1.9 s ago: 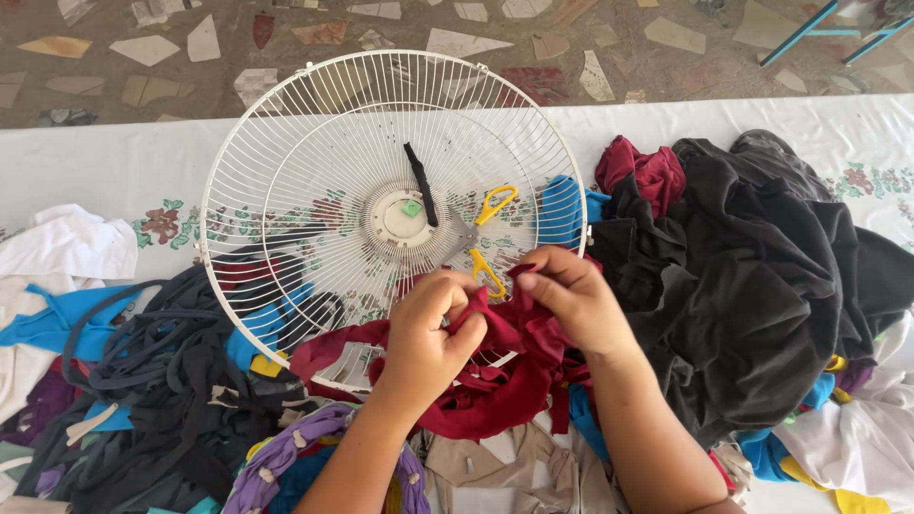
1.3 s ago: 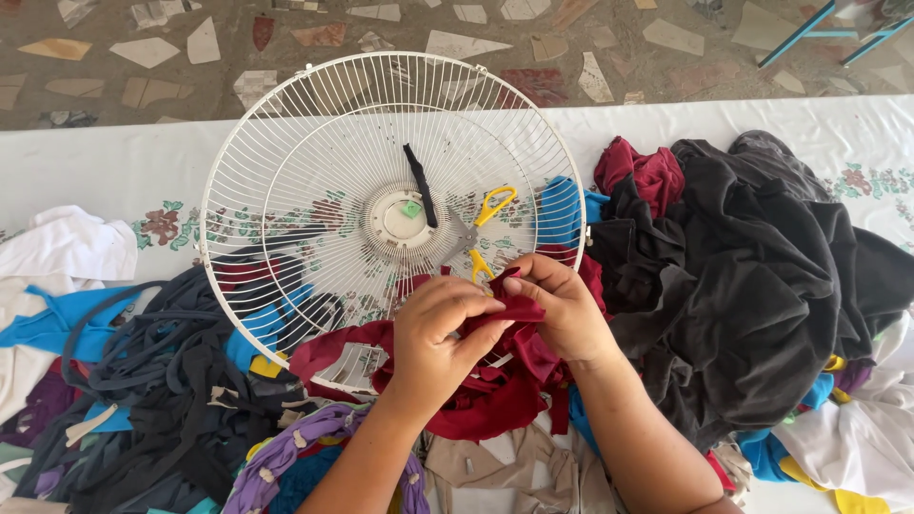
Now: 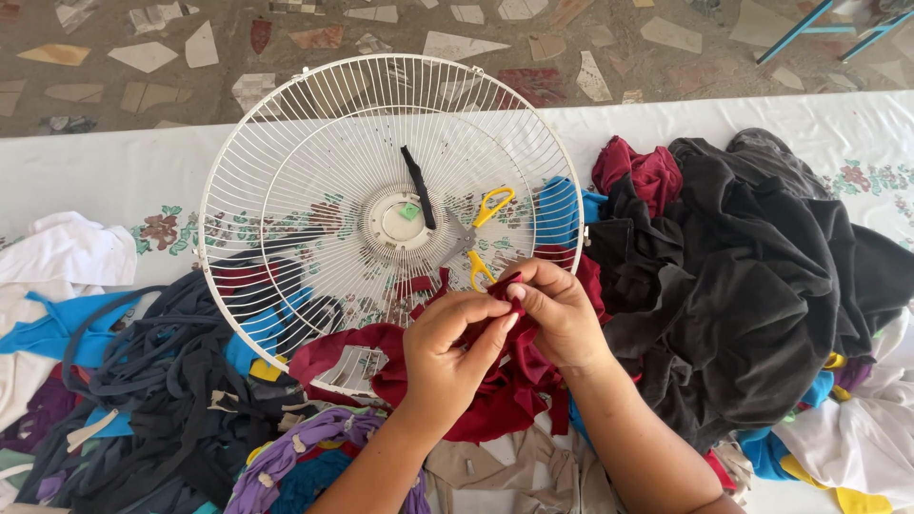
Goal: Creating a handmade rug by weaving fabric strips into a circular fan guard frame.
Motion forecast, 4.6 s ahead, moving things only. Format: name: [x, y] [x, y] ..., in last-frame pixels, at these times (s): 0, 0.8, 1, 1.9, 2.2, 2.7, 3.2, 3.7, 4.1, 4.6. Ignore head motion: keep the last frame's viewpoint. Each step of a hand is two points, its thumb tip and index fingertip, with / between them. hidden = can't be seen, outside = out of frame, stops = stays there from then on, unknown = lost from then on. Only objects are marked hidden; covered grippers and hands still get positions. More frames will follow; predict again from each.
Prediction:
long maroon fabric strip: [514, 331] [505, 334] [500, 336] [500, 338] [503, 338] [514, 338] [506, 307] [481, 334] [499, 267] [498, 336]
left hand: [511, 318]/[502, 305] [494, 311]/[488, 303] [488, 312]/[480, 304] [486, 318]/[485, 311] [489, 322]/[487, 314] [503, 320]/[504, 308] [450, 284]/[454, 278] [466, 296]/[474, 282] [409, 272]/[423, 261] [484, 305]/[489, 308]
right hand: [517, 286]/[514, 281] [511, 307]/[506, 297] [502, 308]/[510, 300] [519, 313]/[509, 301] [518, 312]/[510, 304] [520, 290]/[512, 284] [712, 211]/[705, 205] [506, 318]/[502, 298] [694, 212]/[681, 214] [518, 311]/[506, 280]

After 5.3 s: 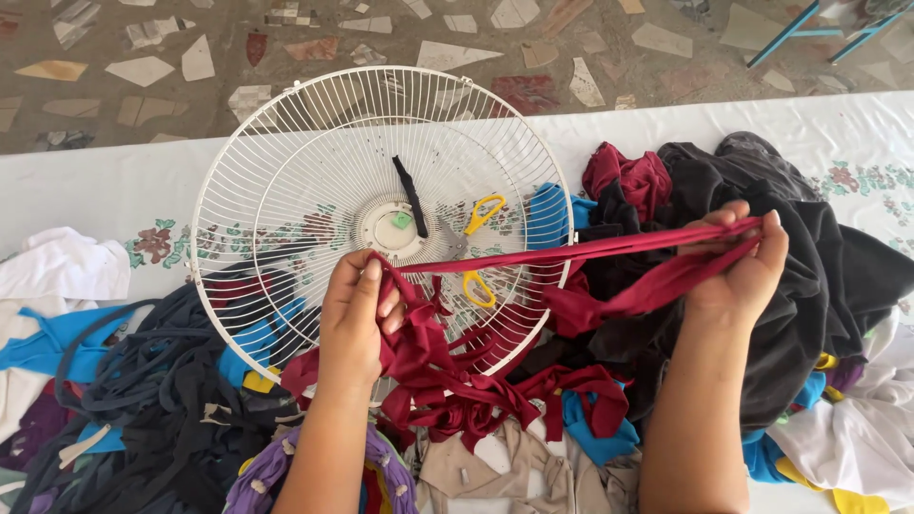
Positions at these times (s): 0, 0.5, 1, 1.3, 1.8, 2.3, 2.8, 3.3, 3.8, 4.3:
long maroon fabric strip: [536, 256] [476, 316] [536, 283] [491, 320] [509, 300] [499, 282] [486, 295] [514, 310] [487, 308] [490, 311]
left hand: [373, 267]/[383, 263] [451, 311]/[463, 303] [448, 296]/[453, 292] [482, 308]/[476, 298] [479, 319]/[479, 328] [476, 287]/[460, 277] [468, 299]/[469, 323] [488, 329]/[484, 332] [475, 306]/[469, 303] [467, 315]/[468, 331]
right hand: [770, 216]/[743, 221] [505, 323]/[504, 316] [700, 211]/[687, 244] [499, 313]/[494, 281] [546, 272]/[535, 272] [561, 254]/[547, 256] [508, 310]/[505, 283] [546, 280]/[537, 288] [502, 310]/[502, 294] [518, 305]/[510, 291]

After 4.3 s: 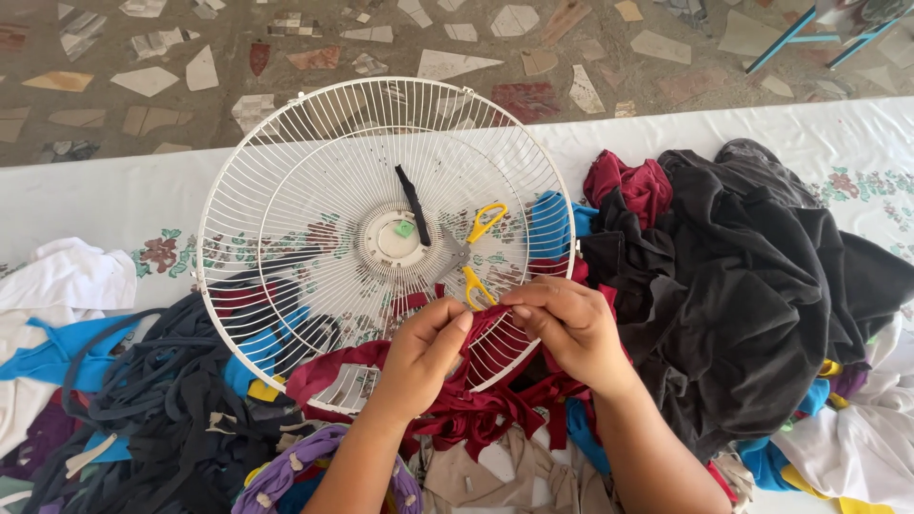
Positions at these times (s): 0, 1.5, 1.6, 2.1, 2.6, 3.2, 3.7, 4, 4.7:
long maroon fabric strip: [488, 317] [494, 311] [503, 314] [433, 285] [508, 289] [478, 281] [521, 286] [495, 296] [511, 320]
left hand: [466, 321]/[468, 336] [469, 313]/[470, 306] [475, 324]/[476, 320] [322, 287]/[320, 271] [222, 281]/[255, 322] [338, 301]/[358, 304] [397, 308]/[384, 313] [269, 276]/[290, 283] [455, 316]/[423, 267]
right hand: [517, 311]/[509, 297] [517, 307]/[495, 283] [537, 296]/[513, 256] [573, 299]/[560, 276] [714, 232]/[729, 242] [638, 259]/[635, 252] [670, 257]/[677, 241] [678, 276]/[674, 260] [569, 267]/[571, 259]

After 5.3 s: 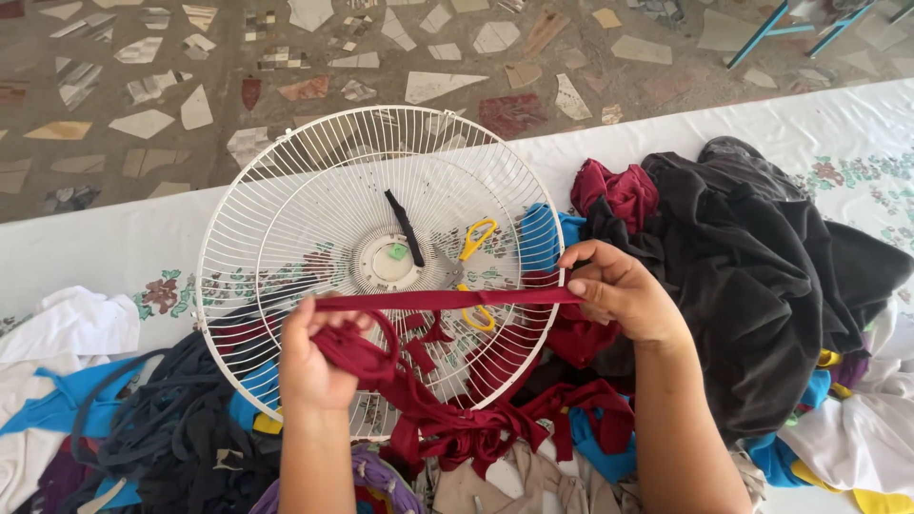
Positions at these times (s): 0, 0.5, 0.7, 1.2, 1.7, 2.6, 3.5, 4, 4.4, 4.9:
long maroon fabric strip: [443, 300] [472, 291] [464, 311] [465, 299] [443, 295] [444, 309] [459, 281] [463, 322] [468, 377] [508, 362]
left hand: [312, 295]/[325, 310] [182, 318]/[213, 332] [266, 315]/[254, 303] [382, 311]/[394, 328] [158, 341]/[188, 352] [357, 304]/[365, 329] [184, 318]/[222, 348] [378, 342]/[338, 375] [410, 340]/[393, 339] [455, 373]/[453, 359]
right hand: [574, 284]/[567, 265] [708, 216]/[720, 230] [628, 239]/[629, 242] [563, 293]/[554, 279] [647, 228]/[653, 230] [529, 314]/[514, 299] [705, 215]/[697, 245] [564, 279]/[548, 278] [539, 317]/[536, 309] [534, 320]/[530, 315]

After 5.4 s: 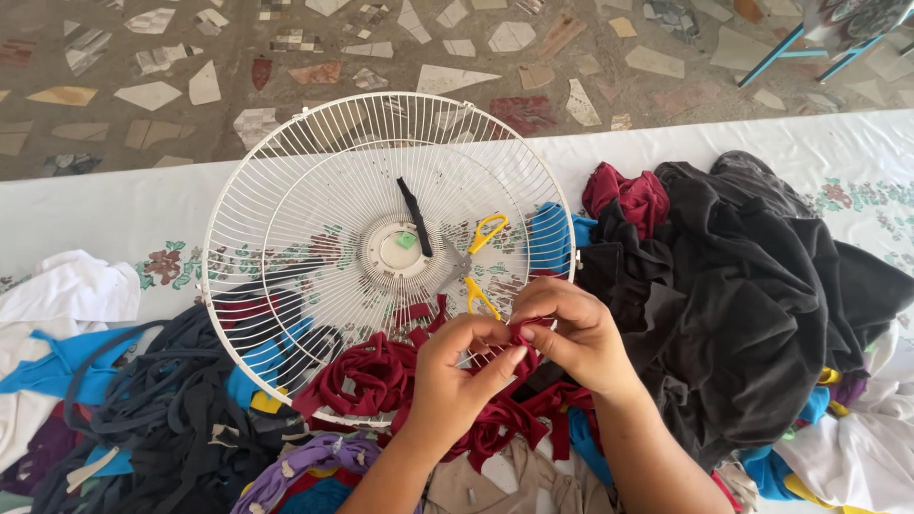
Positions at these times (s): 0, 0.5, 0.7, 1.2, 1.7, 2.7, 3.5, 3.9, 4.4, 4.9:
long maroon fabric strip: [520, 350] [498, 342] [493, 345] [473, 330] [459, 317] [511, 330] [513, 330] [495, 344] [487, 323] [451, 337]
left hand: [518, 352]/[504, 337] [482, 334]/[487, 322] [476, 334]/[483, 319] [454, 319]/[454, 310] [436, 307]/[436, 297] [507, 345]/[504, 337] [512, 344]/[503, 338] [503, 342]/[497, 325] [472, 324]/[477, 313] [441, 309]/[445, 305]
right hand: [522, 333]/[520, 325] [504, 347]/[499, 319] [501, 344]/[502, 331] [488, 342]/[481, 334] [483, 341]/[493, 333] [530, 305]/[521, 305] [539, 299]/[531, 297] [507, 323]/[499, 319] [481, 348]/[470, 324] [501, 304]/[500, 288]

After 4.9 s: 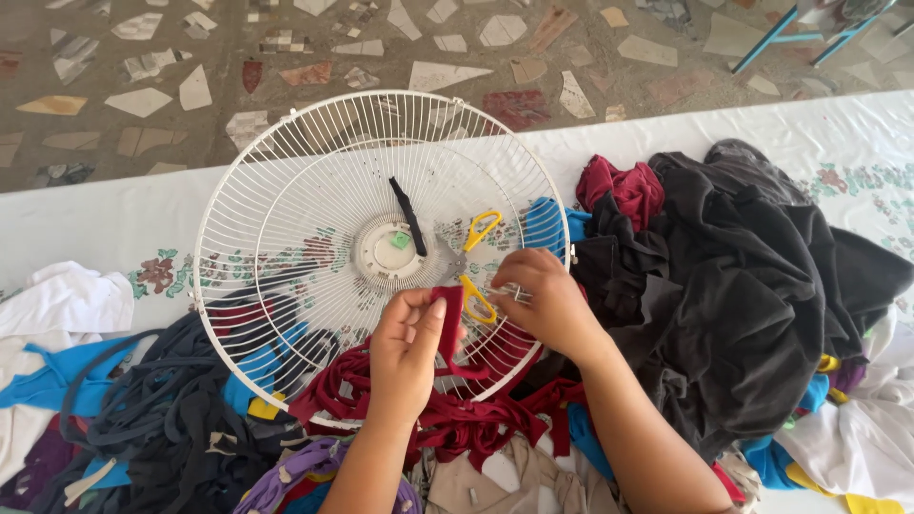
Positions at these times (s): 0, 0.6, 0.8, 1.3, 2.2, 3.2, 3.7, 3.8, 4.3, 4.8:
long maroon fabric strip: [450, 336] [450, 331] [460, 326] [466, 332] [432, 337] [460, 310] [421, 322] stops
yellow-handled scissors: [464, 261] [459, 256] [458, 260] [468, 256] [476, 289] [499, 280] [460, 319] stops
left hand: [439, 307]/[443, 303] [449, 313]/[446, 307] [455, 319]/[450, 310] [458, 321]/[460, 314] [425, 300]/[431, 294] [452, 308]/[457, 304] [401, 299]/[396, 290] [405, 297]/[398, 289] [411, 301]/[405, 290] [402, 297]/[402, 288]
right hand: [499, 301]/[498, 285] [485, 320]/[488, 288] [483, 300]/[493, 292] [497, 286]/[505, 280] [497, 333]/[498, 292] [492, 341]/[488, 281] [469, 380]/[466, 311] [468, 381]/[465, 315] [461, 380]/[461, 321] [467, 374]/[468, 320]

